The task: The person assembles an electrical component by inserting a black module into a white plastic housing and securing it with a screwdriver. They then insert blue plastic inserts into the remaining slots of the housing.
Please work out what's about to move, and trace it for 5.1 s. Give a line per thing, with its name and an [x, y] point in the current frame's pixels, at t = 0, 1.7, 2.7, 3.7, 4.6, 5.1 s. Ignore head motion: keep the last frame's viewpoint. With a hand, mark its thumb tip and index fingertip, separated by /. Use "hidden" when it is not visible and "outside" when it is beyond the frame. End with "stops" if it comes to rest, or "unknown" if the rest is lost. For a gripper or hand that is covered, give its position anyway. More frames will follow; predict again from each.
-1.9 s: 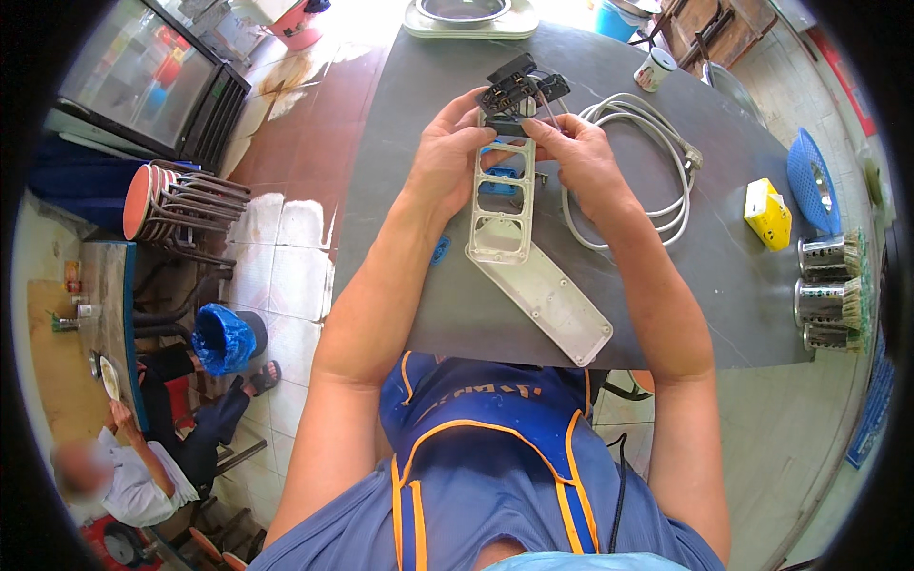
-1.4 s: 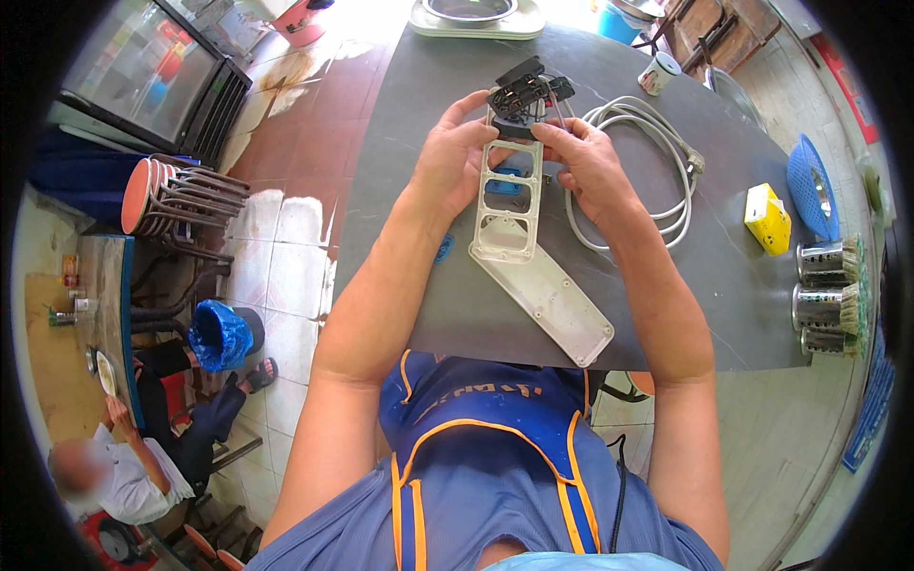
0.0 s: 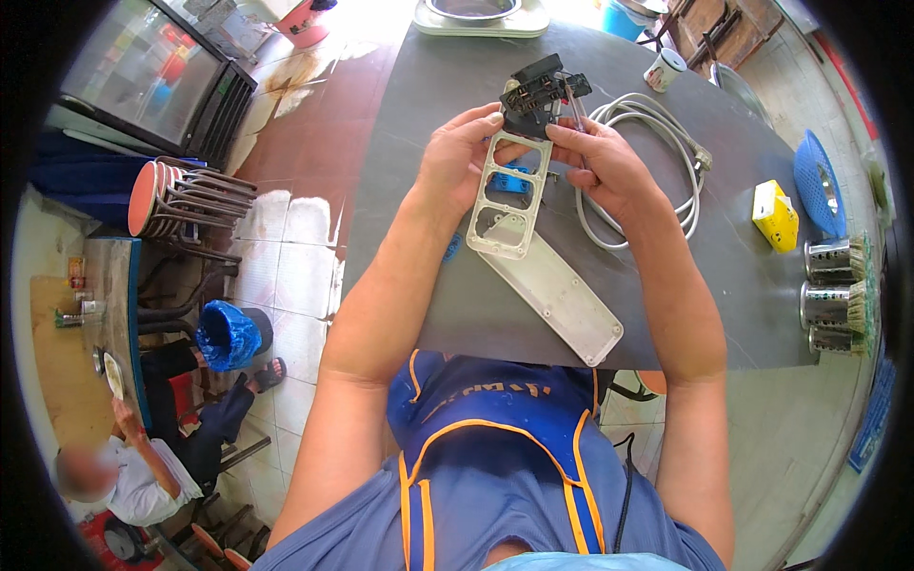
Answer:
black wired socket modules: [536, 96] [546, 97] [529, 106] [519, 108] stops
screwdriver: [577, 113] [578, 118] [565, 121] [562, 125] [559, 124] [555, 120]
left hand: [494, 116]/[508, 106] [501, 118]/[509, 106] [504, 117]/[509, 115] [500, 119]/[503, 115] [501, 122]/[506, 120] [502, 121]/[506, 125]
right hand: [552, 128]/[549, 127] [552, 133]/[550, 128] [543, 139]/[545, 136] [544, 144]/[538, 135] [537, 138]/[536, 141] [540, 133]/[539, 138]

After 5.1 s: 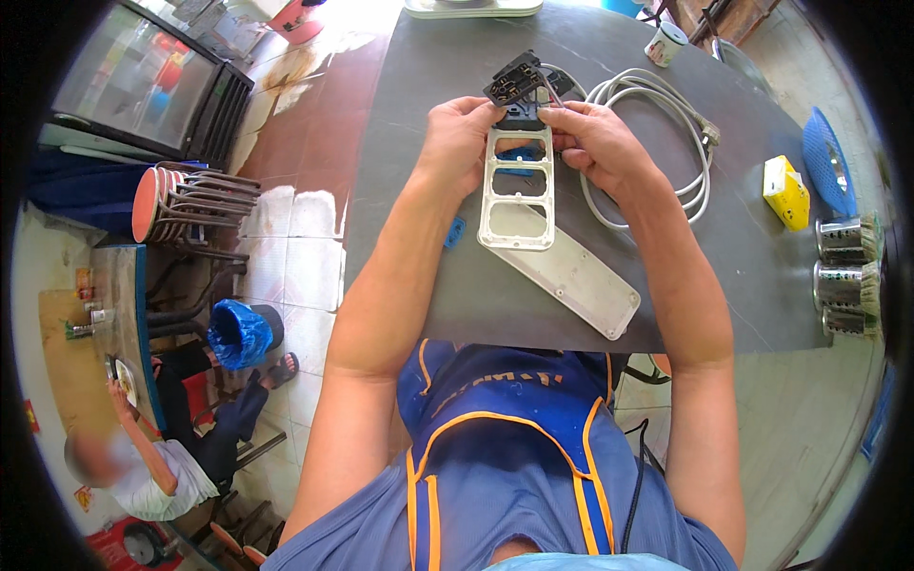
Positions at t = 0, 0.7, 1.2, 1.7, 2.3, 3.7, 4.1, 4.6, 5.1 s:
screwdriver: [556, 97] [561, 101] [561, 99] [560, 98] [563, 101] [580, 106] [597, 103] [570, 102] [576, 96]
right hand: [541, 111]/[540, 116] [539, 116]/[541, 117] [550, 113]/[542, 117] [536, 116]/[543, 118] [539, 117]/[543, 116] [561, 121]/[554, 127] [568, 127]/[566, 126] [540, 128]/[543, 98] [544, 119]/[544, 100]

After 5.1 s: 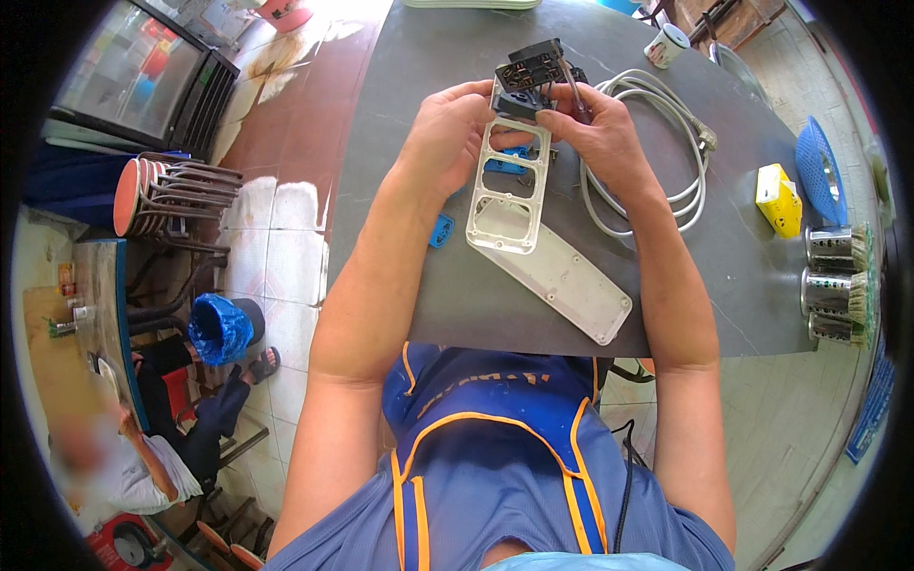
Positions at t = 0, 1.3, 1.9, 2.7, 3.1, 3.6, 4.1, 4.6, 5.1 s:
right hand: [541, 117]/[541, 97] [554, 120]/[550, 99] [547, 128]/[552, 110] [547, 126]/[559, 116] [542, 127]/[550, 114] [533, 130]/[543, 120] [543, 110]/[546, 110] [540, 111]/[539, 121] [552, 99]/[543, 107]

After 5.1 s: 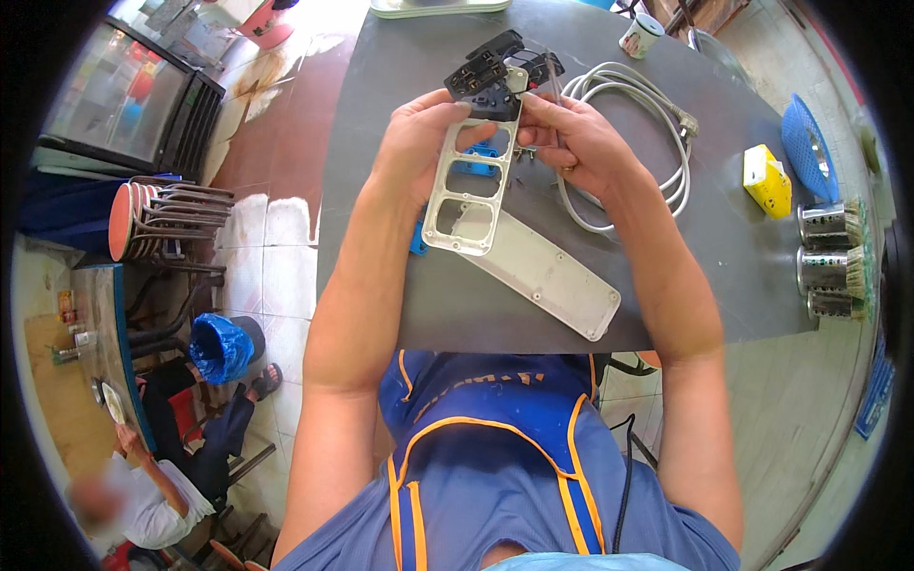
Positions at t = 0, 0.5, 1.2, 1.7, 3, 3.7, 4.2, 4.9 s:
white slotted power strip housing: [473, 163] [477, 164] [494, 166] [510, 163] [621, 76] [623, 83] stops
black wired socket modules: [488, 76] [496, 80] [510, 81] [525, 79] [561, 57] stops
screwdriver: [556, 90] [561, 91] [565, 88] [573, 83] [591, 15] [586, 21] [585, 26] hidden
left hand: [467, 107]/[481, 98] [473, 105]/[484, 92] [481, 103]/[495, 91] [472, 103]/[488, 86] [504, 95]/[524, 72] [503, 90]/[523, 73] [510, 91]/[529, 77] [503, 85]/[523, 74]
right hand: [526, 99]/[517, 108] [533, 108]/[525, 107] [537, 113]/[531, 113] [546, 110]/[541, 109] [609, 62]/[556, 77] [605, 66]/[549, 85] [599, 72]/[553, 89] [596, 73]/[556, 90]

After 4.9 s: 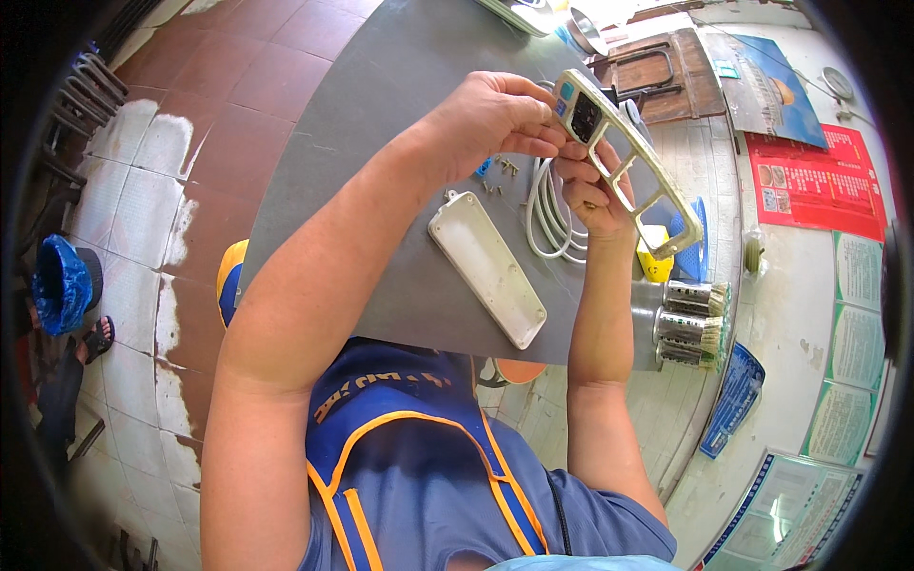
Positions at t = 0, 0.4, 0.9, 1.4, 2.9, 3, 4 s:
white slotted power strip housing: [626, 157] [625, 156] [620, 157] [600, 164] [496, 175] stops
black wired socket modules: [587, 114] [586, 113] [581, 114] [577, 107] [533, 101] [534, 101] [540, 98]
left hand: [550, 109]/[561, 108] [551, 106]/[561, 106] [546, 97]/[555, 102] [545, 96]/[558, 105] [514, 125]/[514, 121] [514, 126]/[513, 121] [516, 116]/[516, 109]
right hand: [598, 134]/[564, 130] [598, 131]/[568, 132] [600, 133]/[566, 132] [591, 136]/[562, 135] [528, 145]/[534, 119] [529, 144]/[536, 118] [538, 136]/[541, 116]

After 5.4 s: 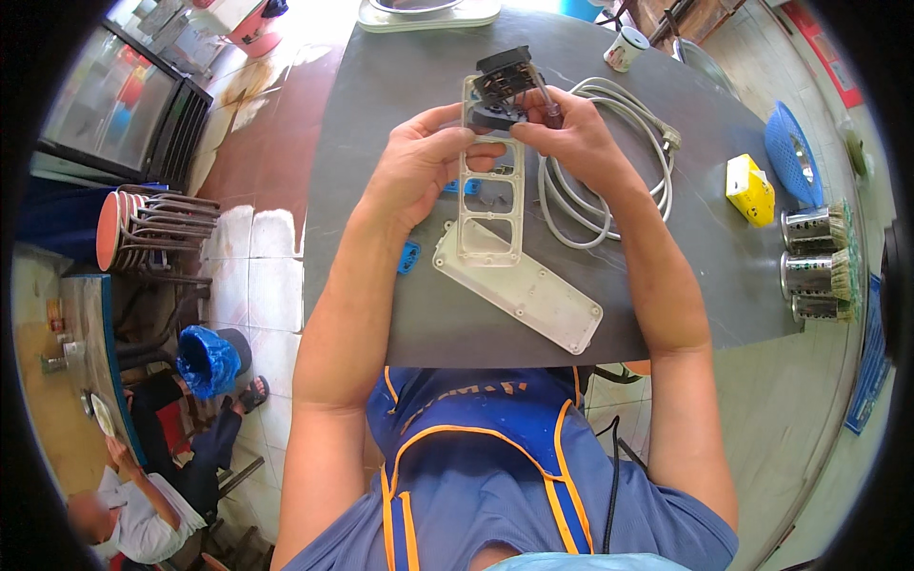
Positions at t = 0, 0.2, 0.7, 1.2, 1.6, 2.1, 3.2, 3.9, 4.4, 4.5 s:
black wired socket modules: [501, 89] [502, 87] [504, 92] [501, 98] [502, 96] [503, 99] [481, 92] stops
screwdriver: [546, 98] [547, 93] [543, 101] [537, 104] [536, 99] [538, 99] [532, 107] [531, 108] [525, 99] [526, 99]
left hand: [470, 130]/[479, 107] [471, 127]/[480, 107] [474, 127]/[483, 110] [473, 114]/[481, 120] [466, 110]/[479, 117] [465, 110]/[481, 117] [448, 113]/[469, 118] stops
right hand: [513, 131]/[515, 110] [515, 127]/[513, 108] [509, 136]/[513, 111] [503, 143]/[507, 121] [508, 140]/[508, 119] [510, 145]/[508, 122] [500, 116]/[499, 124] [502, 115]/[501, 118] [502, 107]/[499, 129] [505, 107]/[500, 127]

